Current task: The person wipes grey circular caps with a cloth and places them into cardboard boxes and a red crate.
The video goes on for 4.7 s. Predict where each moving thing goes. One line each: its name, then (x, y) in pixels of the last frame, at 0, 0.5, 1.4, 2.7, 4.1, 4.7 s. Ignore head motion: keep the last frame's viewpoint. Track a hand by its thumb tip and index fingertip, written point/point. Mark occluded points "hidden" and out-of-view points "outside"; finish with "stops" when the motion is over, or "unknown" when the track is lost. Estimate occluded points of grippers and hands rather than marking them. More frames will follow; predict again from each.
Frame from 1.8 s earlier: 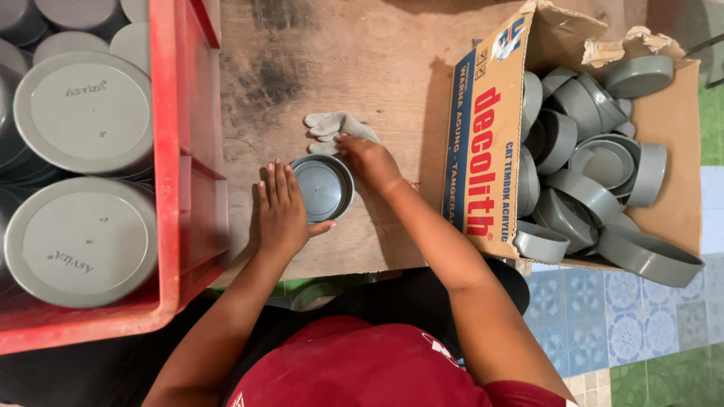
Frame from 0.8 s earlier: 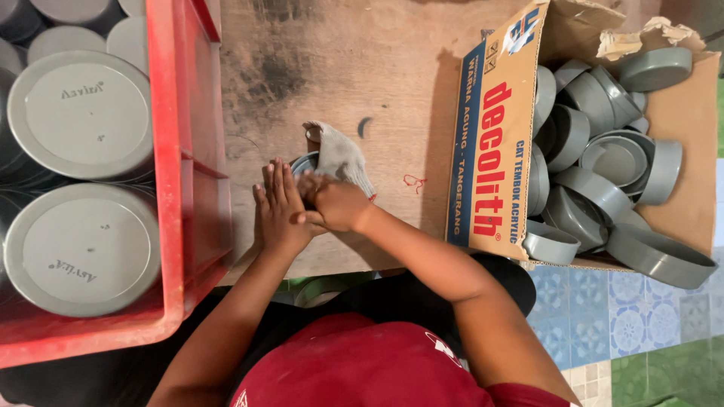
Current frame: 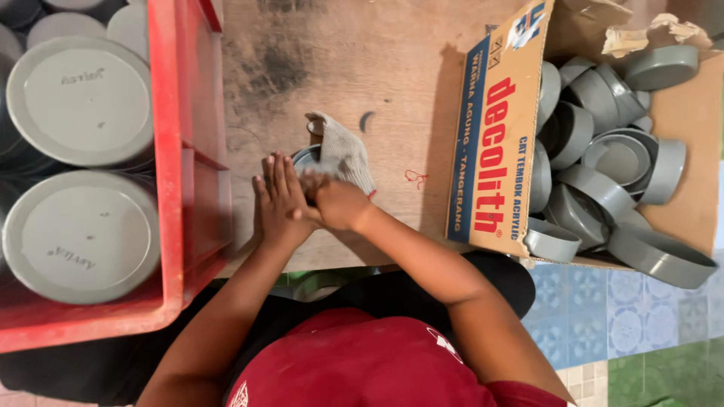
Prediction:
left hand: (325, 205)/(285, 159) (333, 220)/(292, 160) (329, 213)/(293, 161) (318, 202)/(290, 159) (326, 213)/(294, 160) (338, 218)/(297, 156)
right hand: (294, 214)/(316, 205) (300, 202)/(312, 204) (292, 210)/(310, 189) (294, 224)/(311, 197) (307, 224)/(319, 189) (305, 205)/(314, 169)

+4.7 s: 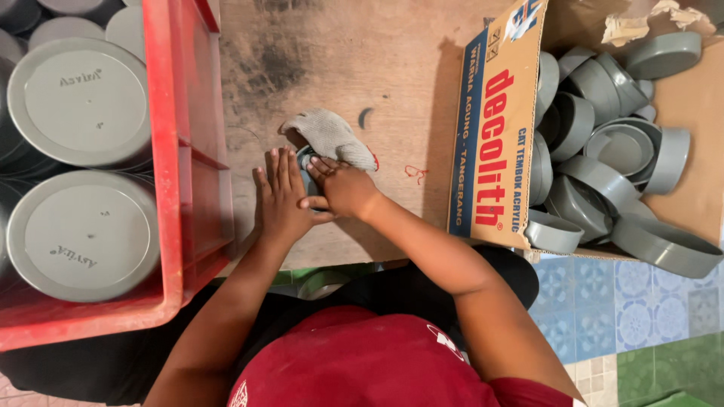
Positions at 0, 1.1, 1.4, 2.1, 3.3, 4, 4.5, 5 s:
grey round plastic cap: (316, 176) (317, 176) (316, 171) (316, 166) stops
left hand: (335, 214)/(292, 153) (326, 210)/(291, 154) (330, 213)/(295, 140) (333, 203)/(289, 148) (319, 197)/(291, 138) (335, 188)/(292, 139) (335, 200)/(292, 137) (334, 201)/(290, 136)
right hand: (301, 203)/(310, 166) (310, 205)/(325, 174) (316, 225)/(331, 201) (312, 203)/(326, 196) (332, 194)/(345, 193) (292, 201)/(303, 173) (297, 187)/(301, 153) (291, 190)/(307, 178)

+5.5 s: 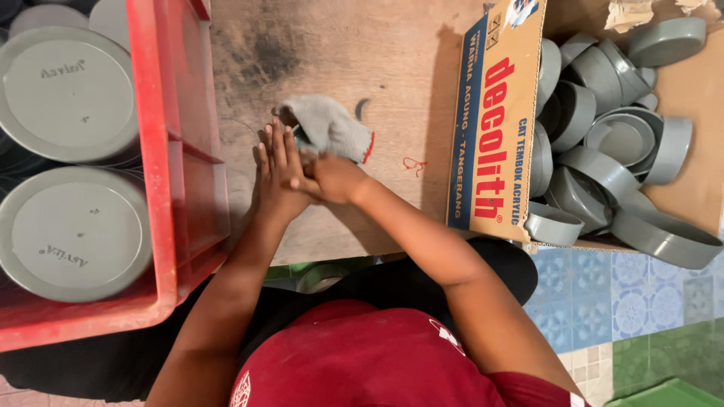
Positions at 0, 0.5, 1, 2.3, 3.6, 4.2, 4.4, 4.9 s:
grey round plastic cap: (310, 153) (315, 153) (314, 153) (325, 156) (323, 156) (324, 149) (323, 141) (331, 143)
grey knit glove used as a cloth: (330, 125) (345, 137) (344, 135) (357, 107) (358, 90) stops
left hand: (303, 176)/(288, 127) (310, 169)/(288, 129) (310, 165)/(288, 130) (338, 198)/(292, 129) (337, 200)/(298, 126) (333, 193)/(302, 118) (327, 180)/(305, 118) (333, 174)/(313, 129)
right hand: (288, 187)/(309, 184) (295, 177)/(318, 155) (290, 183)/(305, 164) (330, 156)/(331, 112) (349, 200)/(316, 113) (345, 194)/(322, 109) (332, 182)/(327, 110) (342, 117)/(331, 92)

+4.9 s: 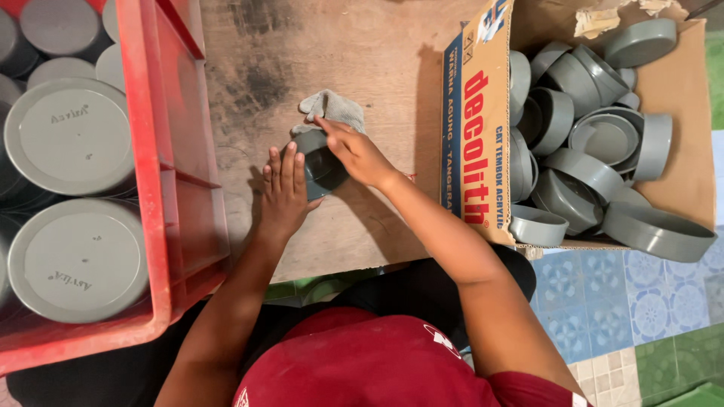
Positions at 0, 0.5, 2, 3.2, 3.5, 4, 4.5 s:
grey round plastic cap: (318, 164) (321, 145) (318, 184) (313, 184) stops
grey knit glove used as a cloth: (334, 112) (334, 112) (334, 112) (332, 141) (335, 142) (335, 155) (338, 160)
left hand: (325, 192)/(300, 152) (346, 180)/(302, 123) (335, 213)/(309, 173) (336, 215)/(299, 169) (336, 215)/(292, 169) stops
right hand: (326, 140)/(313, 117) (321, 144)/(317, 123) (339, 200)/(326, 159) (322, 216)/(308, 169) (317, 213)/(308, 167) (327, 234)/(319, 182) (332, 234)/(328, 188)

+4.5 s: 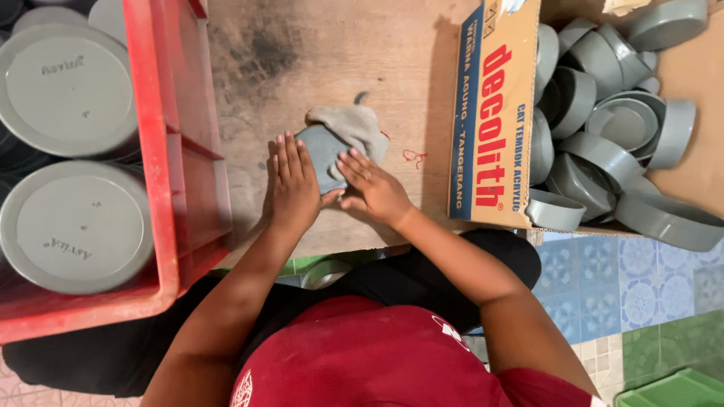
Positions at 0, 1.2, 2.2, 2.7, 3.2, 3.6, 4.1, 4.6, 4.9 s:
grey knit glove used as a cloth: (354, 131) (339, 106) (339, 114) (339, 104) (353, 111) (350, 95) (346, 88) stops
left hand: (342, 196)/(300, 144) (336, 201)/(283, 145) (329, 184)/(292, 144) (337, 193)/(295, 140) (337, 196)/(293, 138) (337, 196)/(301, 128) (335, 205)/(305, 127) (331, 203)/(305, 129) (333, 206)/(312, 130)
right hand: (339, 211)/(336, 163) (291, 179)/(286, 131) (307, 199)/(294, 152) (311, 181)/(309, 140) (333, 193)/(335, 143) (327, 183)/(314, 111) (347, 207)/(316, 122) (341, 201)/(314, 126) (349, 205)/(322, 126)

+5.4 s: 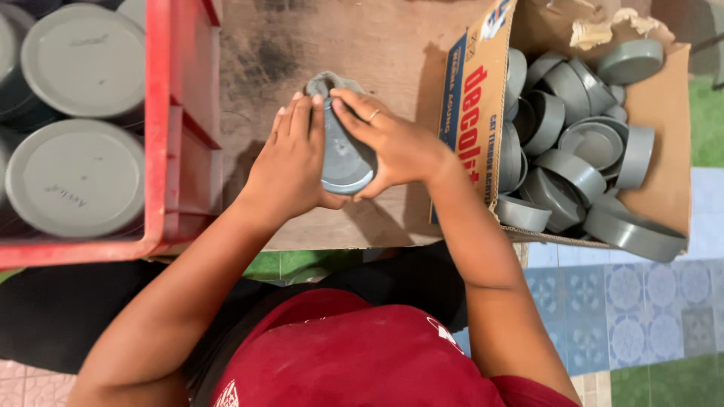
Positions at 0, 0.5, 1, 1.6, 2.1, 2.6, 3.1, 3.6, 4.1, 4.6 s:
grey round plastic cap: (338, 147) (185, 105) outside outside outside outside outside outside hidden hidden
left hand: (341, 210)/(317, 104) (240, 202)/(106, 25) outside outside outside outside outside (11, 97)/outside (360, 211)/(350, 87) (493, 185)/(545, 98)
right hand: (358, 204)/(334, 106) (245, 186)/(136, 26) outside outside outside outside outside (31, 107)/outside (347, 215)/(351, 88) (490, 188)/(549, 99)

